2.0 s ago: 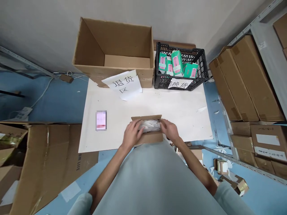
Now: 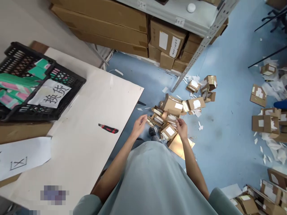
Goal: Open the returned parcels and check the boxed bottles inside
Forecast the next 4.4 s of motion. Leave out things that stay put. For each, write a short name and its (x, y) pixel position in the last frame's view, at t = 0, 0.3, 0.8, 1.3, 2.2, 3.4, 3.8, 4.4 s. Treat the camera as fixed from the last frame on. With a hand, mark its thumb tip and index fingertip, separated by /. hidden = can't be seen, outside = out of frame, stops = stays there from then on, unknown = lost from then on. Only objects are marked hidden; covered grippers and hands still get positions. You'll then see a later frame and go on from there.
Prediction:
small cardboard parcel with yellow tape: hidden hidden outside outside outside (57, 209) (86, 154) (99, 128)
left hand: (147, 116)/(148, 116) (127, 128)/(130, 127) (76, 187)/(87, 176) outside outside outside outside/(41, 202) outside
right hand: (176, 120)/(176, 119) (154, 119)/(155, 119) (103, 153)/(109, 149) outside outside outside (38, 200)/(46, 181) outside

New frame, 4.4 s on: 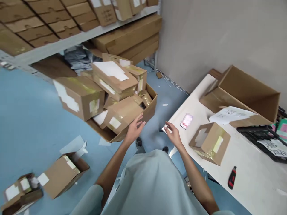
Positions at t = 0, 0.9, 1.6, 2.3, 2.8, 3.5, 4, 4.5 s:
narrow taped cardboard parcel with white labels: (115, 79) (118, 81) (170, 105) (209, 134) (211, 138) stops
long cardboard parcel with shiny tape: (123, 115) (123, 115) (123, 115) (123, 115) (123, 115) (117, 116) (102, 107) (185, 112)
left hand: (145, 122)/(143, 114) (96, 72)/(94, 66) (158, 108)/(157, 106) (216, 154)/(210, 151) (155, 124)/(153, 120) (119, 123)/(118, 121) (92, 121)/(94, 115) (173, 130)/(169, 118)
right hand: (164, 126)/(163, 122) (108, 91)/(115, 93) (192, 109)/(190, 107) (221, 127)/(223, 123) (173, 123)/(172, 119) (131, 107)/(136, 109) (119, 105)/(128, 108) (199, 128)/(204, 133)

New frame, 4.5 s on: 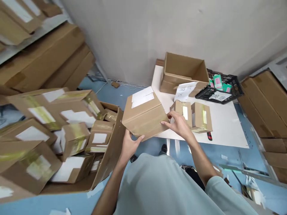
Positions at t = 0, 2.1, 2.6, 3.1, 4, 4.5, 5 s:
small cardboard parcel with yellow tape: (202, 117) (225, 103) stops
long cardboard parcel with shiny tape: (144, 113) hidden (219, 96) (191, 107) (193, 108) (187, 112) (183, 122)
right hand: (161, 120)/(167, 121) (228, 109)/(228, 108) (235, 98)/(225, 95) (192, 107)/(192, 103) (187, 123)/(191, 114) (192, 129)/(193, 117) (198, 131)/(198, 120)

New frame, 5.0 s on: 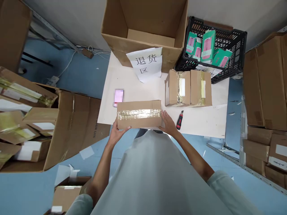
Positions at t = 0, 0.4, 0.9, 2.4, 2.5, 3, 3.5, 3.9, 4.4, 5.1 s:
long cardboard parcel with shiny tape: (139, 114) (140, 114) (140, 113) (142, 112) (142, 112) (148, 115) (134, 111) (130, 110) (142, 118) (137, 111)

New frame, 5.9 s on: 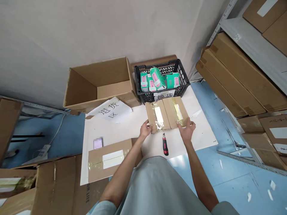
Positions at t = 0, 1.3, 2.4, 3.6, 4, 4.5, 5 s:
long cardboard parcel with shiny tape: (114, 159) (125, 157) (123, 158) (128, 154) (126, 155) (127, 154) (132, 151)
red and black utility knife: (165, 145) (120, 157) (105, 165) (154, 145) (155, 144) (149, 145) (137, 149)
left hand: (153, 124)/(151, 119) (102, 166)/(104, 158) (107, 166)/(109, 159) (108, 163)/(109, 155) (111, 163)/(110, 152) (106, 164)/(107, 153) (113, 155)/(115, 145)
right hand: (178, 121)/(187, 117) (121, 159)/(126, 150) (113, 163)/(112, 159) (158, 145)/(155, 144) (156, 145)/(155, 144) (149, 147)/(150, 144) (142, 152)/(143, 143)

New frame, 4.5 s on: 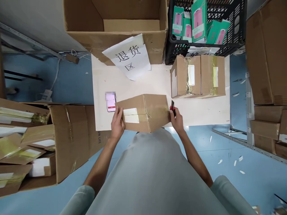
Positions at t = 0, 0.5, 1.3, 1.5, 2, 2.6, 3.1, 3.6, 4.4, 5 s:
long cardboard parcel with shiny tape: (143, 113) (150, 110) (142, 111) (144, 111) (144, 111) (145, 111) (139, 110) stops
red and black utility knife: (173, 109) (166, 108) (134, 124) (132, 123) (130, 119) (178, 112) (166, 110) (166, 110) (160, 113) (162, 119)
left hand: (123, 116)/(123, 107) (131, 109)/(132, 101) (129, 106)/(135, 98) (130, 105)/(136, 97) (130, 106)/(136, 97) (130, 104)/(133, 93) (133, 105)/(125, 91) (154, 108)/(159, 105) stops
right hand: (171, 110)/(169, 108) (168, 112)/(167, 104) (133, 129)/(137, 116) (131, 129)/(136, 116) (132, 134)/(135, 118) (172, 117)/(176, 111) (165, 113)/(166, 109) (166, 116)/(168, 104) (161, 121)/(163, 107) (161, 128)/(161, 109)

